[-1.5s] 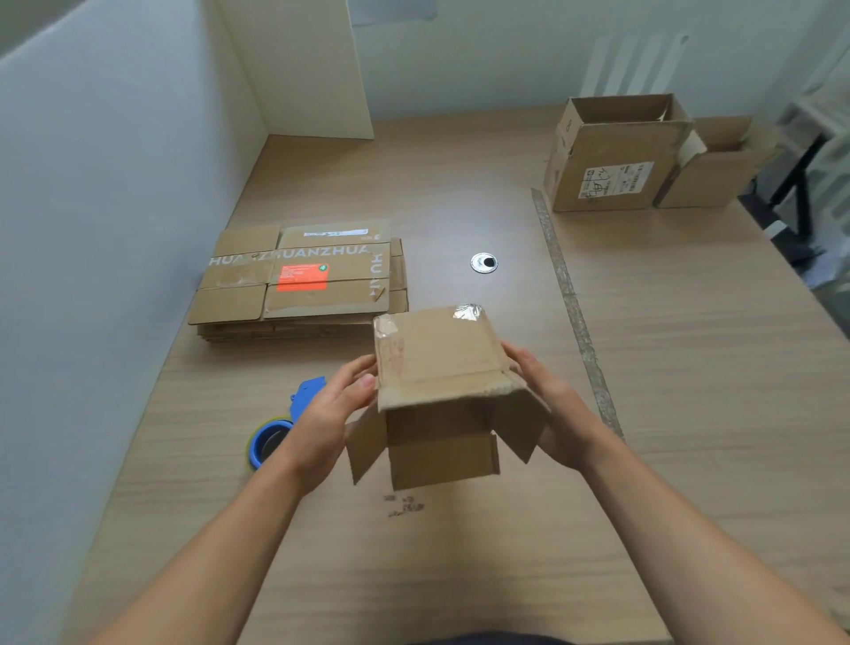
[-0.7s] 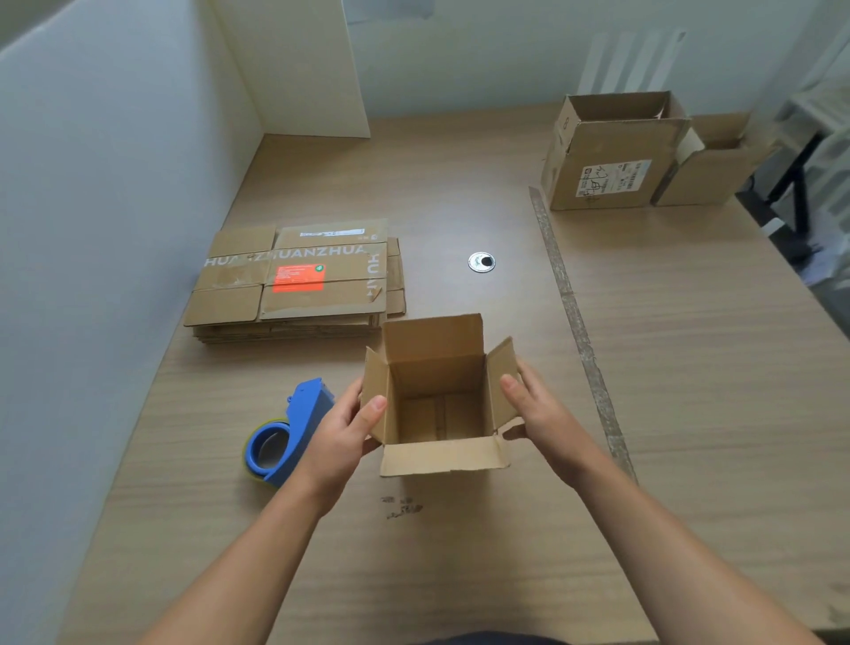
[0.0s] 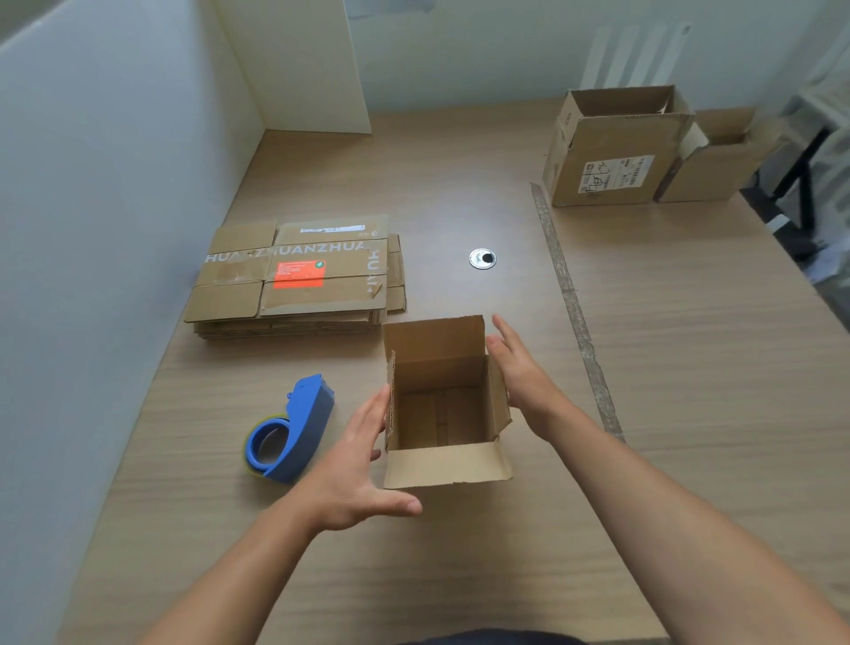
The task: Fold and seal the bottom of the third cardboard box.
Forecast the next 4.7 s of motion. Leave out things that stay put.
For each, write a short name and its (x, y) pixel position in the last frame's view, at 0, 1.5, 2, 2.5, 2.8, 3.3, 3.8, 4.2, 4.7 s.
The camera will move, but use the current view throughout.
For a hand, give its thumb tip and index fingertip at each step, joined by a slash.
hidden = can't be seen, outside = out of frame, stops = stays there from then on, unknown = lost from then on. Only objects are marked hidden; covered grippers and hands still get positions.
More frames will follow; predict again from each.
small cardboard box with handwritten white label: (444, 402) (442, 398) (442, 394) (439, 397) (438, 384) (432, 370) (485, 402) (662, 343) (779, 229)
left hand: (429, 504)/(390, 381) (416, 422)/(395, 364) (420, 437)/(386, 358) (413, 456)/(391, 419) (412, 430)/(402, 410) (415, 414)/(392, 378) (438, 460)/(416, 380) (506, 390)/(505, 335) (666, 258)/(657, 235)
right hand: (488, 329)/(490, 312) (481, 346)/(473, 329) (502, 346)/(493, 324) (485, 450)/(493, 400) (458, 427)/(473, 384) (458, 408)/(496, 347) (492, 450)/(544, 384) (649, 387)/(713, 347) (771, 266)/(813, 239)

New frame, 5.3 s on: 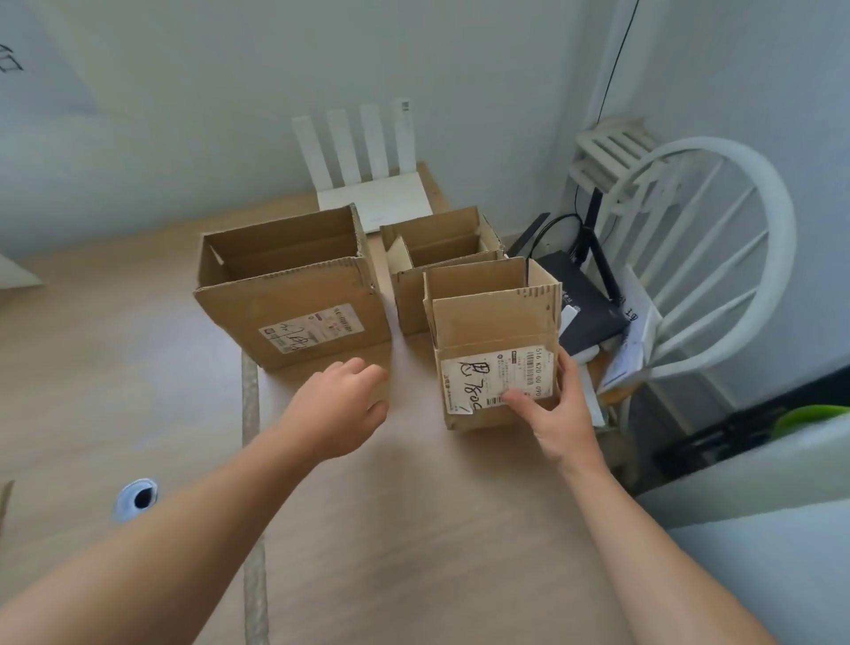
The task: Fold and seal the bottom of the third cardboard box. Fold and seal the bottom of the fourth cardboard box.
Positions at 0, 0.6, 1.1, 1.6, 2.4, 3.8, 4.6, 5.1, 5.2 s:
small cardboard box with handwritten white label: (493, 343) (495, 326) stops
left hand: (385, 396)/(384, 370) (383, 398)/(380, 368) (307, 493)/(308, 443) outside outside outside outside unknown
right hand: (501, 394)/(543, 346) (509, 377)/(530, 344) (466, 477)/(477, 464) outside outside outside outside outside outside

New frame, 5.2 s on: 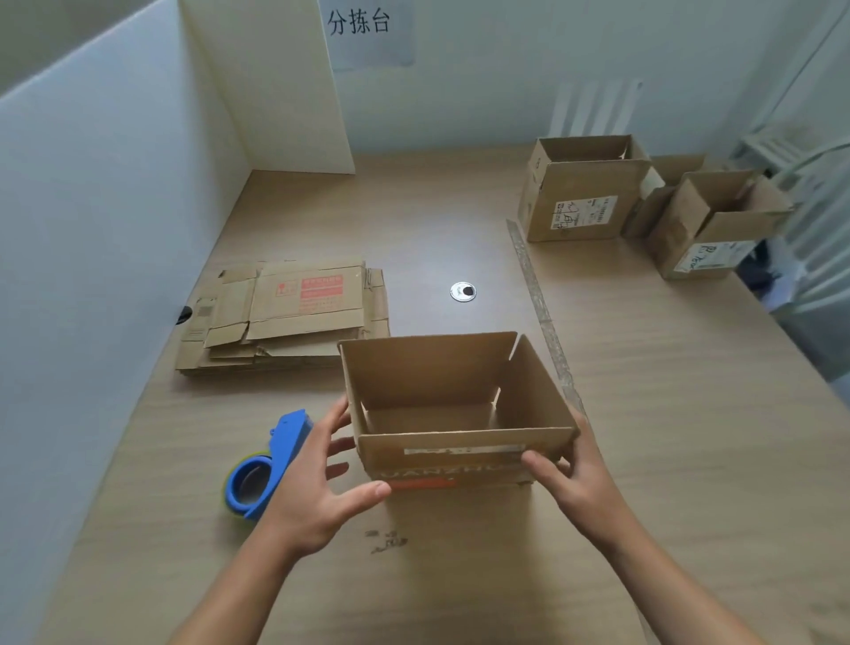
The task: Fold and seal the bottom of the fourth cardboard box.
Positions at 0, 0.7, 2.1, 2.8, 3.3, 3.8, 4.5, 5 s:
HUANZHUAN cardboard box with orange sticker: (453, 412) (453, 403) (431, 414) (464, 438) (437, 453) (426, 452) stops
blue tape dispenser: (267, 465) (267, 465) (267, 465) (267, 465) (267, 465) (267, 465) (276, 453) (338, 426)
left hand: (388, 489)/(349, 392) (392, 469)/(388, 451) (401, 390)/(379, 319) (448, 469)/(427, 410) (412, 467)/(394, 423) (392, 469)/(389, 434) (297, 472)/(276, 423) (341, 449)/(348, 391)
right hand: (525, 456)/(540, 398) (520, 430)/(549, 369) (492, 401)/(515, 356) (527, 414)/(538, 382) (450, 457)/(454, 415) (427, 468)/(426, 439) (427, 468)/(426, 440) (441, 439)/(432, 410)

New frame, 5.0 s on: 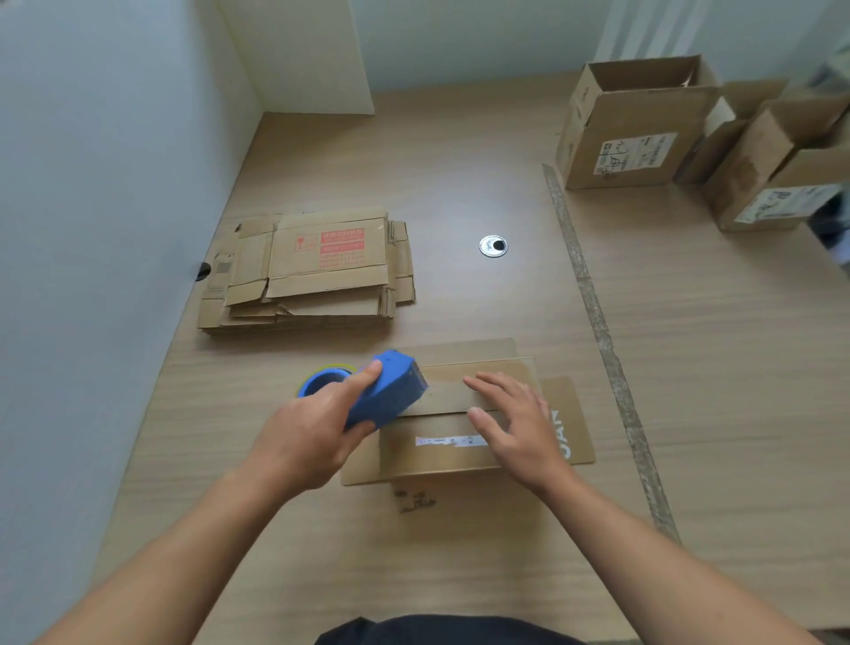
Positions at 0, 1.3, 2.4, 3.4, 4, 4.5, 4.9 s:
HUANZHUAN cardboard box with orange sticker: (461, 416) (485, 418) (484, 426) (478, 426) (467, 427) (455, 420) (449, 420)
blue tape dispenser: (365, 391) (446, 418) (454, 417) (454, 419) (440, 419) (355, 419) (286, 417)
left hand: (369, 414)/(375, 354) (425, 443)/(456, 383) (465, 410)/(486, 373) (462, 414)/(485, 375) (451, 413)/(476, 376) (364, 417)/(399, 389) (297, 417)/(339, 390)
right hand: (474, 406)/(463, 374) (498, 398)/(494, 412) (575, 415)/(572, 420) (541, 398)/(539, 405) (533, 405)/(538, 401) stops

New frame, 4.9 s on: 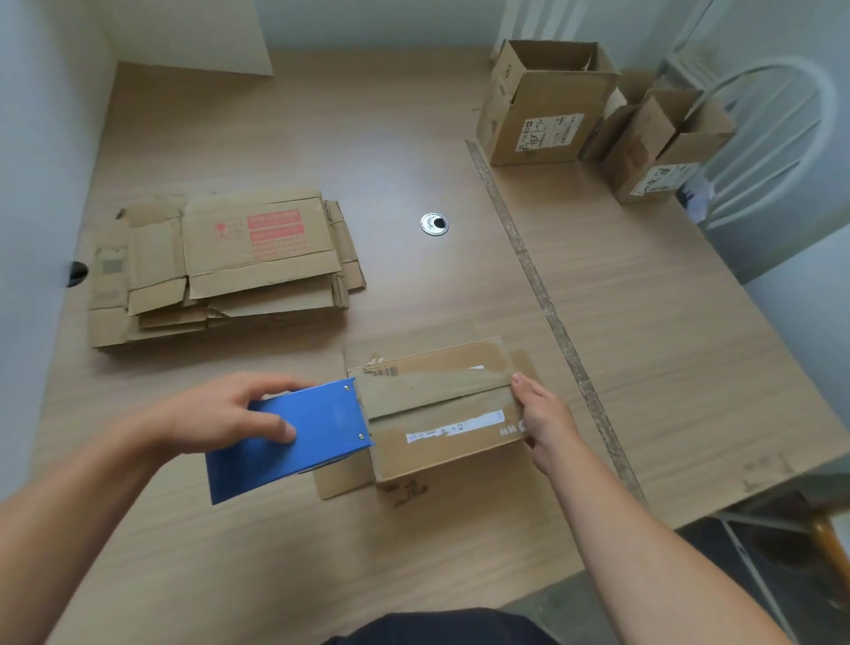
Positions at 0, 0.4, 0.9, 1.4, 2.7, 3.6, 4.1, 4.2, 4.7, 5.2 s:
HUANZHUAN cardboard box with orange sticker: (440, 406) (434, 409) (432, 411) (435, 410) (432, 405) (422, 395) (426, 390) (433, 390) (445, 383) (445, 383)
blue tape dispenser: (288, 439) (280, 451) (264, 462) (238, 472) (294, 463) (257, 452) (279, 454) (286, 458) (361, 473) (371, 484)
left hand: (295, 437)/(331, 397) (285, 448)/(319, 408) (271, 456)/(308, 423) (243, 466)/(282, 425) (307, 447)/(316, 419) (253, 450)/(250, 389) (271, 454)/(266, 388) (279, 456)/(271, 391) (363, 508)/(363, 431) (373, 522)/(398, 471)
right hand: (508, 378)/(507, 375) (504, 377)/(502, 371) (503, 376)/(502, 372) (503, 376)/(502, 369) (505, 370)/(510, 360) (407, 471)/(396, 400) (437, 461)/(410, 417) (449, 459)/(417, 424) (467, 449)/(448, 403) (445, 438)/(438, 370)

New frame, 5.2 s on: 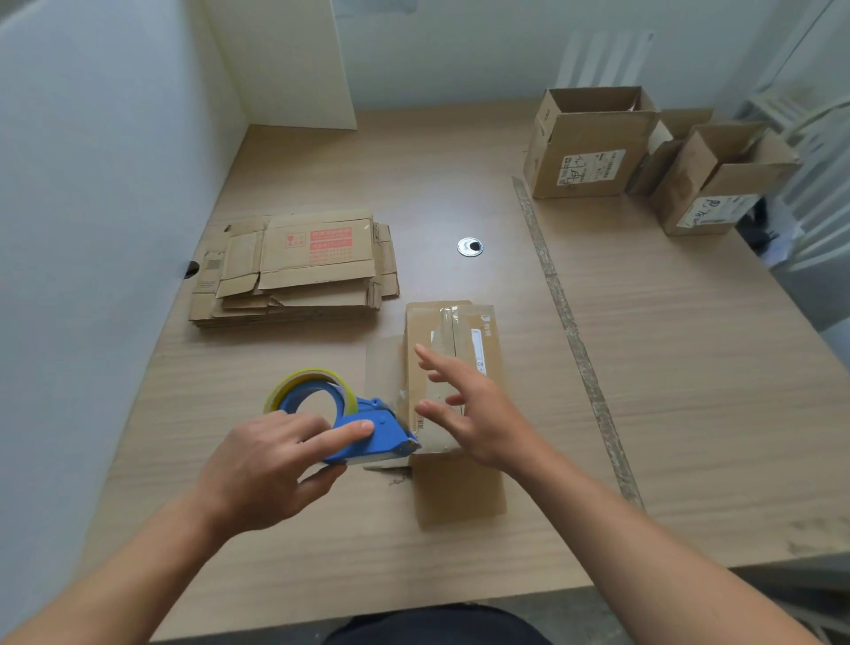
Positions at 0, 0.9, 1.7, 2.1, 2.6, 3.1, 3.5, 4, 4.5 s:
blue tape dispenser: (343, 423) (338, 465) (350, 459) (350, 454) (351, 451) (349, 448) (334, 458) (325, 447) (353, 432)
left hand: (341, 457)/(364, 415) (342, 466)/(379, 419) (359, 453)/(384, 429) (362, 449)/(387, 424) (362, 446)/(389, 419) (358, 446)/(384, 417) (332, 464)/(362, 424) (329, 443)/(352, 404) (354, 422)/(376, 385)
right hand: (415, 404)/(415, 344) (542, 436)/(546, 451) (515, 443)/(510, 457) (516, 434)/(521, 429) (502, 440)/(513, 441) (462, 435)/(447, 394) (457, 436)/(448, 391) (456, 429)/(448, 391) (449, 431)/(447, 392)

